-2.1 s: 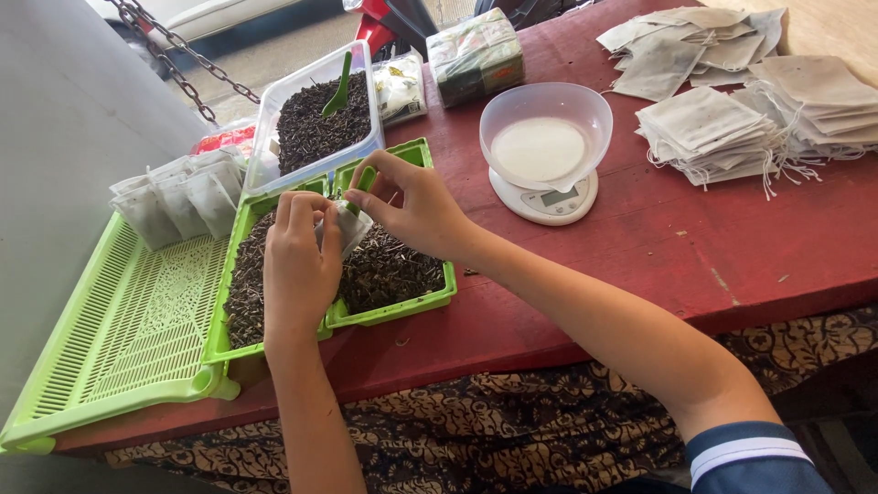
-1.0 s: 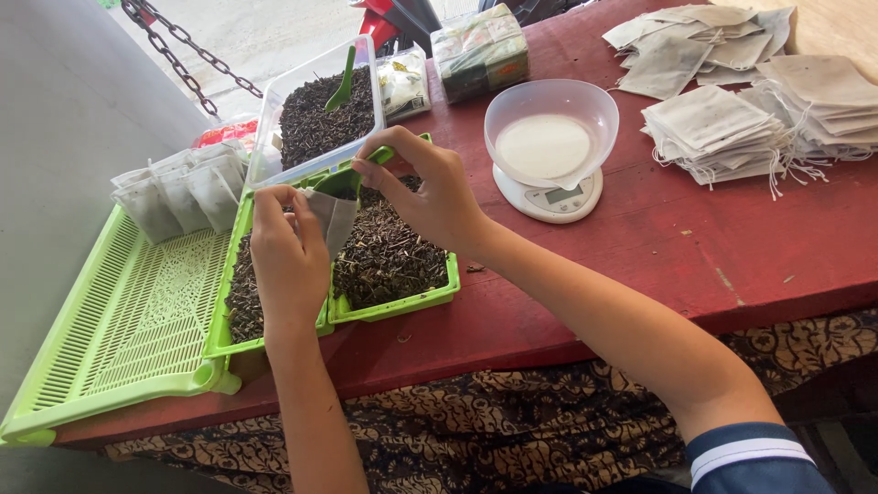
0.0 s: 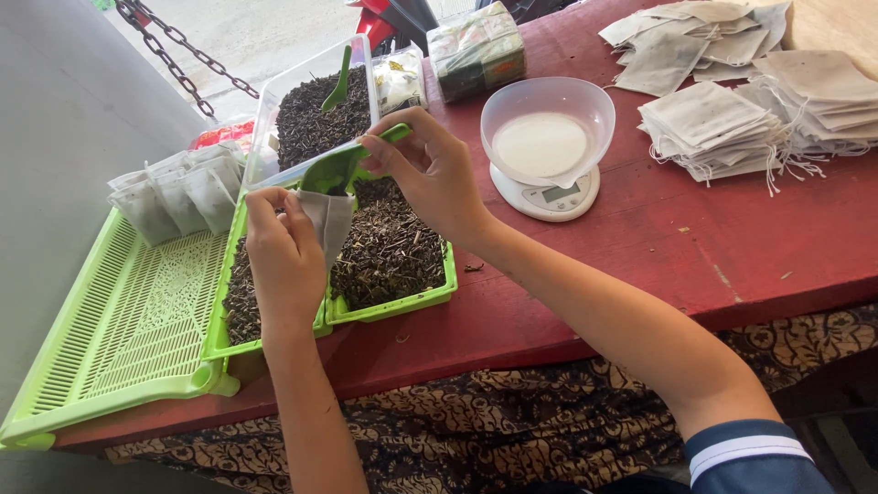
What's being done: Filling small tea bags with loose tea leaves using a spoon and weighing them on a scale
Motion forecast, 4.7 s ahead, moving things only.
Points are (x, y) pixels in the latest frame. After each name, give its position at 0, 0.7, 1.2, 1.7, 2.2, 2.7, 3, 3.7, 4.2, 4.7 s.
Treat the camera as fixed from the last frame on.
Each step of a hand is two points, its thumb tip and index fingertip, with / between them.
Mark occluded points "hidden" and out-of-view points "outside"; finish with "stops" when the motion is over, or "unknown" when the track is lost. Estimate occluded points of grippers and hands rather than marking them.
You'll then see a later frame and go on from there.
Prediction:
white drawstring tea bag: (325, 225) (316, 223) (322, 225) (321, 224) (320, 224) (313, 223) (312, 226) (330, 207) (311, 186) (317, 178)
green plastic spoon: (350, 162) (381, 162) (348, 156) (335, 154) (336, 153) (394, 196) (388, 201) (388, 201) hidden hidden
left hand: (286, 203)/(290, 202) (279, 202)/(281, 200) (286, 202)/(288, 200) (282, 203)/(286, 200) (278, 205)/(282, 202) (277, 204)/(279, 202) (268, 205)/(270, 200) (292, 211)/(307, 182) (327, 216)/(280, 172) (342, 210)/(329, 202)
right hand: (364, 139)/(366, 129) (390, 139)/(398, 133) (368, 140)/(374, 133) (356, 153)/(362, 143) (364, 147)/(371, 137) (399, 183)/(414, 176) (344, 225)/(345, 208) (345, 201)/(350, 191) (339, 206)/(339, 169) (341, 203)/(342, 178)

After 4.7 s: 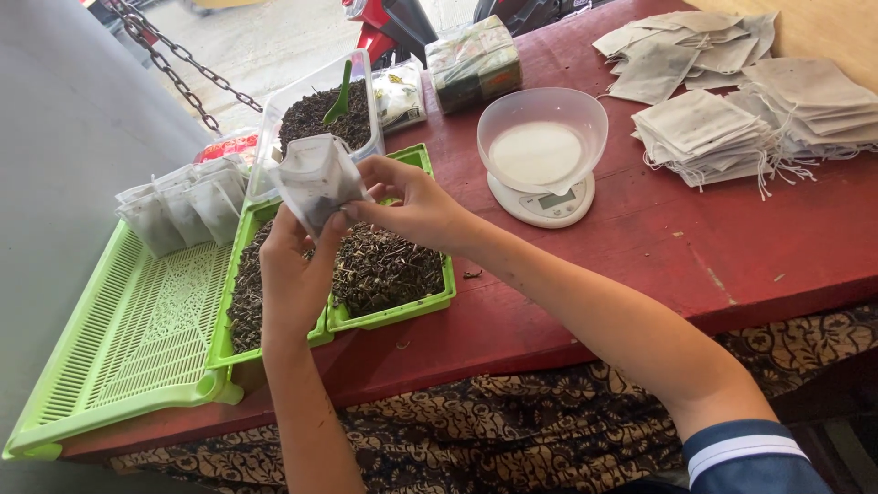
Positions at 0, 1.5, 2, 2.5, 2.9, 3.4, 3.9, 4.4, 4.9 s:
white drawstring tea bag: (320, 185) (293, 164) (306, 159) (315, 163) (314, 178) (318, 191) (327, 197) stops
left hand: (343, 215)/(331, 208) (317, 208)/(326, 222) (323, 206)/(331, 223) (327, 208)/(335, 227) (322, 210)/(314, 208) (328, 214)/(316, 214) (335, 218)/(325, 206) (335, 220)/(328, 224) (324, 216)/(317, 224)
right hand: (343, 209)/(344, 185) (344, 193)/(342, 192) (350, 187)/(350, 188) (337, 212)/(340, 199) (339, 213)/(341, 204) (336, 209)/(337, 182) (342, 204)/(346, 192) (340, 203)/(346, 197) (342, 198)/(340, 184)

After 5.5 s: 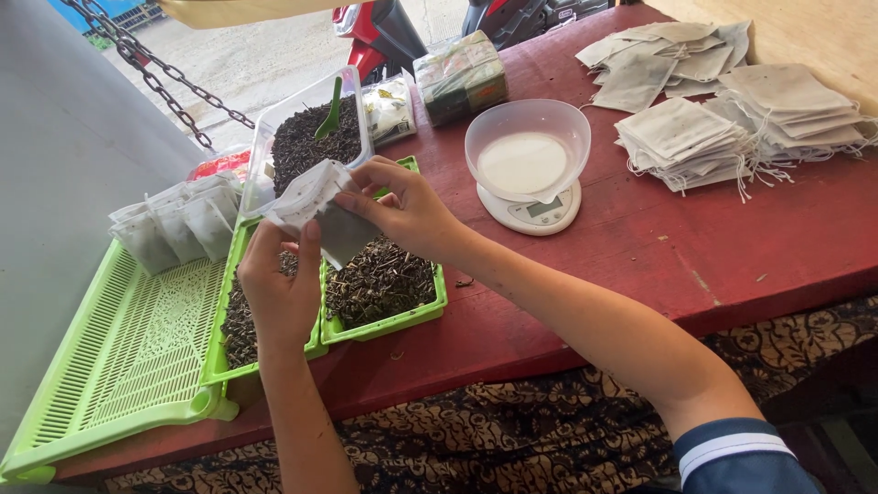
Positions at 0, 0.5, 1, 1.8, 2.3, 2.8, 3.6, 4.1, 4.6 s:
white drawstring tea bag: (324, 214) (328, 218) (329, 214) (305, 195) (305, 191) (276, 187) (297, 191) (298, 206) (302, 210)
left hand: (311, 225)/(310, 233) (306, 226)/(302, 246) (325, 227)/(314, 235) (319, 234)/(325, 250) (337, 240)/(342, 262) (301, 232)/(322, 254) (299, 231)/(309, 246) (313, 234)/(306, 239) (309, 232)/(298, 237)
right hand: (335, 200)/(336, 194) (326, 229)/(324, 213) (328, 221)/(326, 204) (329, 220)/(332, 219) (327, 208)/(329, 214) (324, 213)/(329, 220) (321, 220)/(324, 215) (327, 228)/(332, 218) (329, 213)/(335, 211)

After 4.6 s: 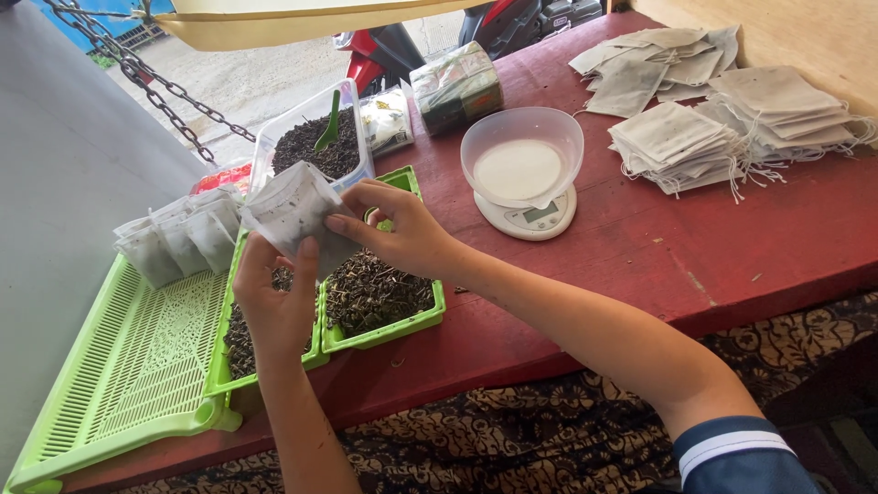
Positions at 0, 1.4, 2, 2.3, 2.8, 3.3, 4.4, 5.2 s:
white drawstring tea bag: (302, 218) (325, 213) (322, 221) (319, 226) (324, 231) (319, 232) (328, 232) (329, 240)
left hand: (309, 239)/(298, 245) (353, 250)/(341, 263) (332, 243)/(327, 255) (317, 236)/(311, 250) (310, 233)/(308, 254) (298, 235)/(300, 253) (307, 229)/(302, 229) (303, 228)/(299, 235)
right hand: (328, 221)/(333, 219) (328, 216)/(324, 207) (328, 217)/(323, 212) (328, 221)/(322, 216) (324, 225)/(321, 226) (329, 225)/(332, 221) (334, 221)/(339, 209) (335, 212)/(333, 201)

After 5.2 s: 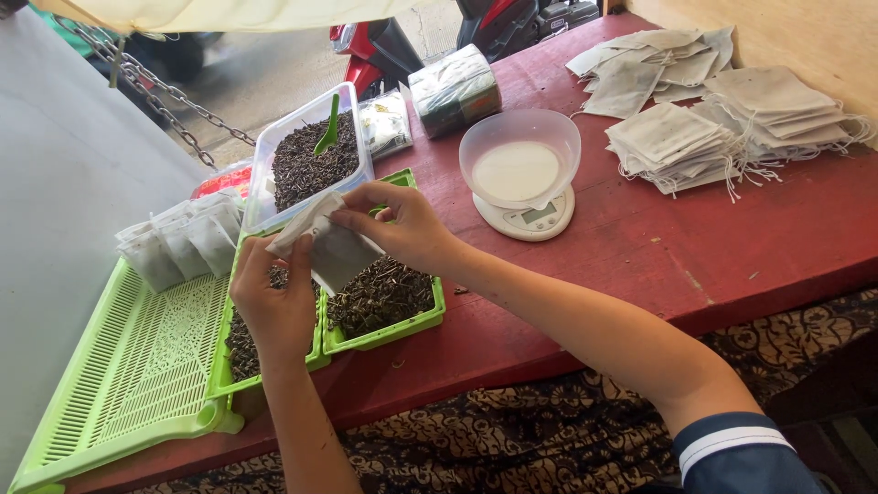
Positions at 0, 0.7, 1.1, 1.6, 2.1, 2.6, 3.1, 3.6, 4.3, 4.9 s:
white drawstring tea bag: (328, 244) (330, 224) (309, 217) (313, 215) (322, 207) (302, 210) (294, 207) (292, 209) (303, 212) (300, 219)
left hand: (302, 233)/(298, 240) (333, 240)/(325, 246) (314, 240)/(310, 246) (320, 238)/(303, 257) (335, 243)/(324, 248) (333, 240)/(311, 237) (332, 240)/(309, 235) (312, 243)/(307, 243) (312, 246)/(317, 241) (309, 240)/(302, 244)
right hand: (334, 217)/(332, 206) (343, 196)/(338, 190) (329, 221)/(327, 223) (331, 228)/(346, 234) (335, 223)/(348, 226) (337, 217)/(325, 215) (336, 220)/(324, 217) (328, 231)/(325, 205) (332, 232)/(331, 220) (329, 238)/(330, 229)

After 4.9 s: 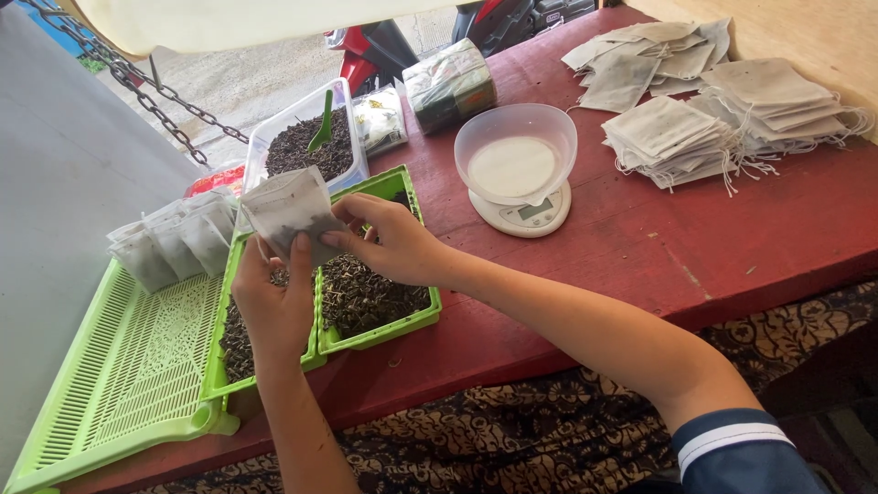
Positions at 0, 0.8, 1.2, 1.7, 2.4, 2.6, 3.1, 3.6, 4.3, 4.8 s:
white drawstring tea bag: (294, 215) (277, 216) (280, 211) (269, 201) (230, 210) (203, 206) (32, 212) (95, 244) (125, 246) (70, 237)
left hand: (303, 237)/(296, 241) (281, 233)/(286, 232) (279, 234)/(271, 239) (293, 230)/(259, 225) (302, 235)/(290, 231) (282, 230)/(273, 229) (122, 253)/(104, 257) (149, 279)/(139, 286) (160, 276)/(152, 291) (123, 229)/(125, 233)
right hand: (323, 235)/(324, 225) (322, 252)/(340, 249) (324, 242)/(348, 245) (321, 237)/(340, 238) (305, 226)/(321, 233) (281, 201)/(292, 203) (124, 186)/(135, 190) (154, 247)/(158, 245) (169, 238)/(160, 228) (207, 178)/(217, 163)

